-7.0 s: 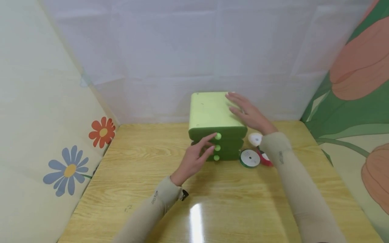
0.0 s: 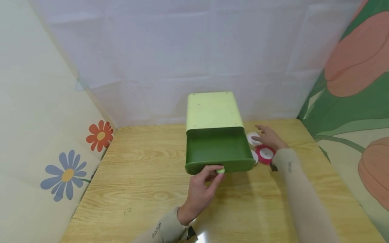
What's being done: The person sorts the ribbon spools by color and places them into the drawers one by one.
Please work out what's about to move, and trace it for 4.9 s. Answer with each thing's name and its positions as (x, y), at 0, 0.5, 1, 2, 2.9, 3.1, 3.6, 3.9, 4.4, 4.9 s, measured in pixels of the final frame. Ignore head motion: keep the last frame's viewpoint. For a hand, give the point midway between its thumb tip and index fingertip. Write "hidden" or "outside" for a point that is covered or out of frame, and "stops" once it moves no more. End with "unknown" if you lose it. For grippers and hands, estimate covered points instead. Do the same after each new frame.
cream ribbon spool: (253, 138) (252, 138) (253, 134) (254, 114) (233, 124) (230, 129) (223, 141) (222, 143) (221, 146) (220, 146)
right hand: (246, 131) (244, 138) (243, 132) (247, 113) (225, 123) (222, 129) (215, 142) (213, 145) stops

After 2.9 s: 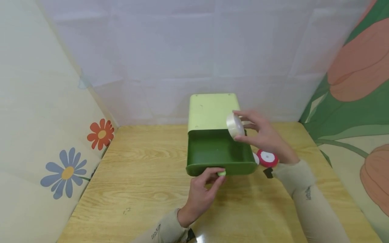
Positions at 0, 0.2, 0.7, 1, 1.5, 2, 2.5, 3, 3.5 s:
cream ribbon spool: (235, 126) (232, 131) (225, 143) (224, 145) (223, 148) stops
right hand: (227, 125) (224, 131) (217, 143) (215, 146) (215, 150) (215, 148) (224, 115) (220, 113) (221, 114)

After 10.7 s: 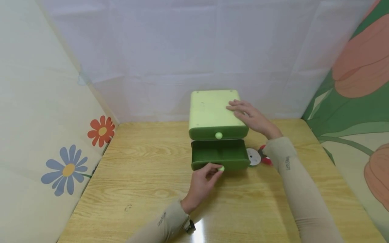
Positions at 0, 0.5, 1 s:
left hand: (216, 170) (218, 180) (218, 186)

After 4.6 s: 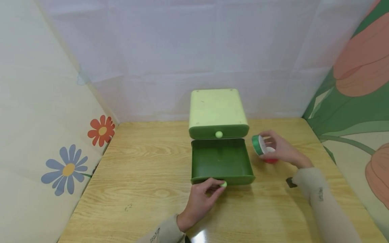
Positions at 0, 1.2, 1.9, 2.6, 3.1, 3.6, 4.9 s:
green ribbon spool: (260, 146) (249, 151) (238, 156) (231, 159) (228, 161) stops
right hand: (253, 145) (243, 151) (231, 156) (223, 160) (220, 162) (220, 161) (224, 106)

